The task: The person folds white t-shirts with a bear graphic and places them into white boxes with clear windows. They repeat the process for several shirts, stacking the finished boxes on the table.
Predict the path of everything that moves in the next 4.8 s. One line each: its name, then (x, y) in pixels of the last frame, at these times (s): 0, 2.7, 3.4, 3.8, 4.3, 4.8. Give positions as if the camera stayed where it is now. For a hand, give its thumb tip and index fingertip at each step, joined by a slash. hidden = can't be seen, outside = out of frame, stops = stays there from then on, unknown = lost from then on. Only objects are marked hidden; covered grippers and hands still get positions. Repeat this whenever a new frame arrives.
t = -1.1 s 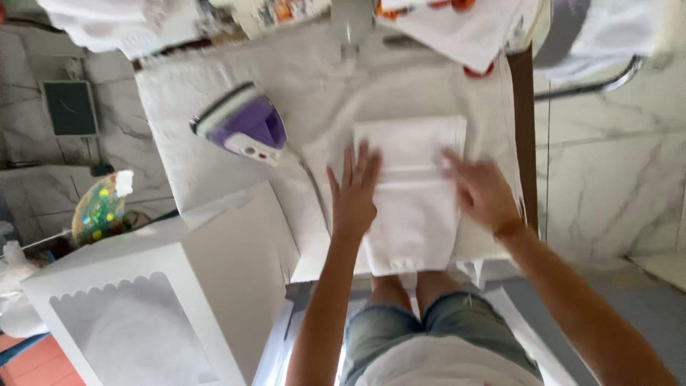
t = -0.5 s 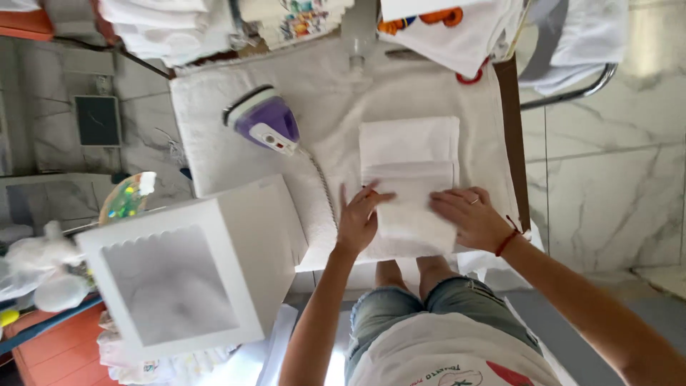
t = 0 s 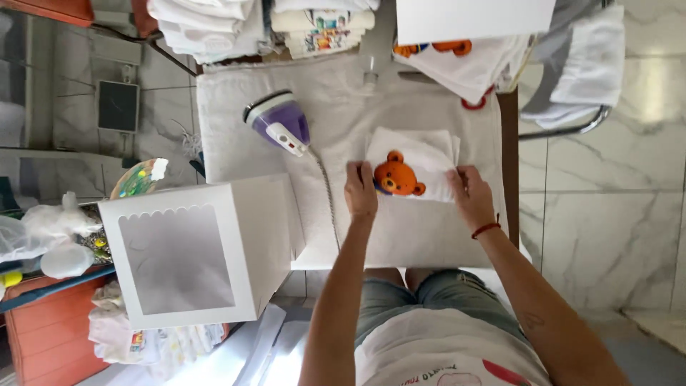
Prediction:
white t-shirt with bear graphic: (414, 167) (562, 214) (423, 203) (413, 202) (426, 206) (422, 217)
white box with clear window: (472, 18) (420, 178) stops
left hand: (367, 163)/(366, 165) (420, 242)/(419, 246) (398, 243)/(398, 249) (396, 225)/(404, 221) (400, 201)/(403, 200) (428, 257)/(436, 256)
right hand: (450, 172)/(453, 175) (619, 195)/(615, 143) (452, 197)/(449, 182) (447, 198)/(445, 153) (459, 204)/(441, 184) (416, 197)/(410, 195)

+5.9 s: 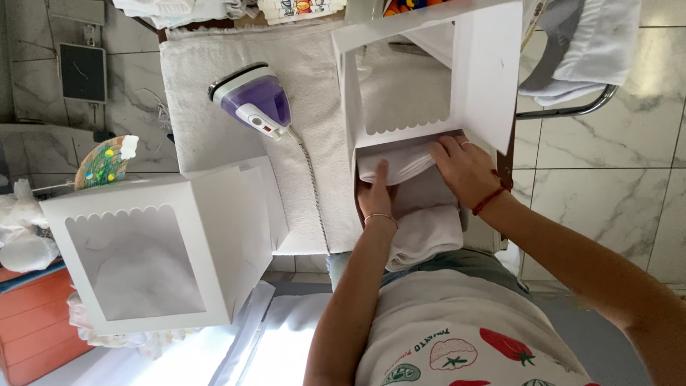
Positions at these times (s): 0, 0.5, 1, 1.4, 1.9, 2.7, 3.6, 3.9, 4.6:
white t-shirt with bear graphic: (418, 202) (419, 199) (418, 197) (416, 194) (415, 196) (411, 185) (405, 177) stops
left hand: (380, 157)/(374, 170) (372, 155)/(371, 161) (381, 176)/(378, 168) (388, 158)/(376, 170) (392, 185)/(380, 156) (370, 185)/(366, 153) (383, 213)/(379, 204) (383, 203)/(377, 192) (389, 194)/(388, 180)
right hand: (444, 153)/(436, 149) (446, 137)/(442, 145) (447, 149)/(440, 150) (444, 162)/(441, 159) (433, 165)/(421, 154) (434, 167)/(438, 137) (452, 210)/(438, 163) (464, 211)/(442, 155) (451, 197)/(443, 166)

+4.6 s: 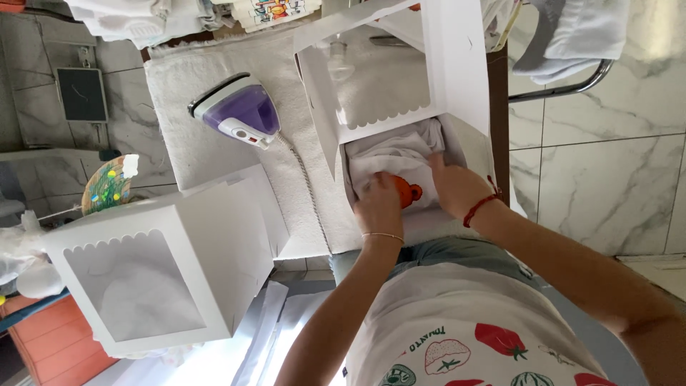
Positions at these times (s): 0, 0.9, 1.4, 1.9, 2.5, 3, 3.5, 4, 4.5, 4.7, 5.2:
white t-shirt with bear graphic: (399, 169) (407, 171) (407, 168) (394, 199) stops
white box with clear window: (397, 159) (397, 159) (397, 159) (406, 154) (397, 165) (410, 194) (403, 194) (402, 180) (418, 157) (408, 146) (387, 139)
left hand: (384, 192)/(382, 179) (405, 192)/(381, 155) (385, 211)/(381, 174) (375, 199)/(349, 162) (350, 120)/(292, 64) (328, 224)/(350, 209) (374, 241)/(344, 207) (377, 219)/(355, 198) (383, 206)/(354, 178) (369, 201)/(343, 175) (341, 214)/(324, 200)
right hand: (447, 190)/(436, 159) (424, 178)/(408, 144) (469, 185)/(451, 164) (442, 161)/(454, 118) (474, 124)/(473, 45) (469, 214)/(473, 179) (475, 201)/(470, 171) (457, 208)/(447, 198) (472, 191)/(462, 190) (464, 183)/(454, 177) (433, 171)/(431, 157)

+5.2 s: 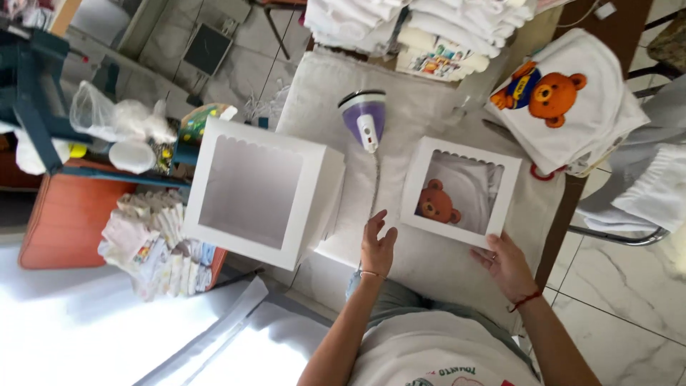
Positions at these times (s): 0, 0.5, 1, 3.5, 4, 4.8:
white box with clear window: (459, 193) (467, 204) (489, 215) (293, 98) stops
white box with clear window: (260, 195) (260, 195) (260, 197) (425, 255) (463, 258) (484, 246)
left hand: (394, 230)/(385, 213) (309, 280)/(284, 293) (200, 232)/(206, 235) (289, 301)/(284, 235) (419, 271)/(455, 267) (469, 274)/(460, 210)
right hand: (490, 235)/(487, 226) (504, 247)/(498, 238) (525, 267)/(516, 258) (484, 292)/(479, 268) (519, 239)/(488, 244) (493, 275)/(569, 246)

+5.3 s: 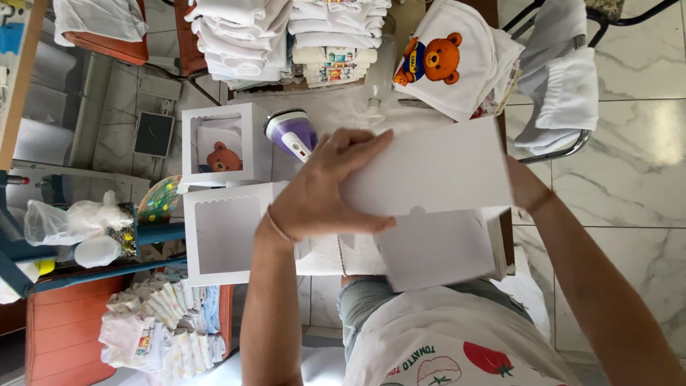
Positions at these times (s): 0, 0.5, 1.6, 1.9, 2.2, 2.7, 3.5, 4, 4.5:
white box with clear window: (434, 214) (415, 218) (420, 213) (428, 185) (376, 108) (358, 130) stops
white t-shirt with bear graphic: (446, 59) (446, 59) (446, 59) (446, 59) (446, 59) (455, 63) (456, 59) (477, 212) (454, 236)
left hand: (388, 232)/(389, 138) (381, 123)/(377, 97) (357, 123)/(360, 140) (323, 170)/(333, 156) (336, 210)/(330, 199) (378, 213)/(351, 196) (402, 237)/(398, 215) (485, 230)/(474, 211) (421, 265)/(409, 226)
right hand: (492, 170)/(477, 152) (425, 185)/(406, 192) (448, 206)/(458, 176) (454, 174)/(456, 165) (410, 98)/(415, 88) (465, 95)/(482, 113) (464, 74)/(475, 84) (473, 263)/(477, 237) (487, 280)/(479, 249)

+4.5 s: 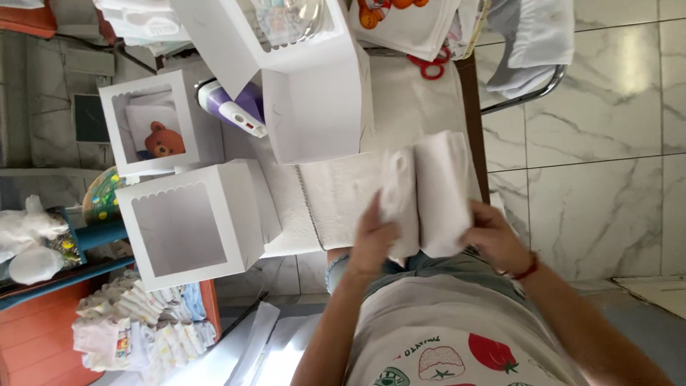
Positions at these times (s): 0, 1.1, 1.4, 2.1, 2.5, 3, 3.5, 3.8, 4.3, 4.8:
white box with clear window: (311, 91) (311, 91) (311, 91) (318, 90) (368, 146) (377, 149) (374, 155) stops
white t-shirt with bear graphic: (427, 198) (394, 194) (414, 188) (415, 189) (532, 186) (334, 171) (357, 184) (359, 176) (367, 175) (361, 171)
left hand: (394, 234)/(379, 193) (376, 222)/(355, 211) (439, 204)/(412, 167) (352, 158)/(357, 155) (398, 212)/(409, 202) (395, 221)/(405, 206) (379, 219)/(388, 212) (355, 190)/(356, 177) (344, 186)/(341, 151) (372, 198)/(378, 189)
right hand: (463, 238)/(454, 207) (427, 218)/(419, 212) (438, 200)/(431, 194) (427, 190)/(451, 179) (554, 200)/(577, 188) (390, 173)/(370, 150) (372, 162)/(376, 160) (381, 177)/(384, 145) (385, 159)/(389, 152) (410, 208)/(389, 212)

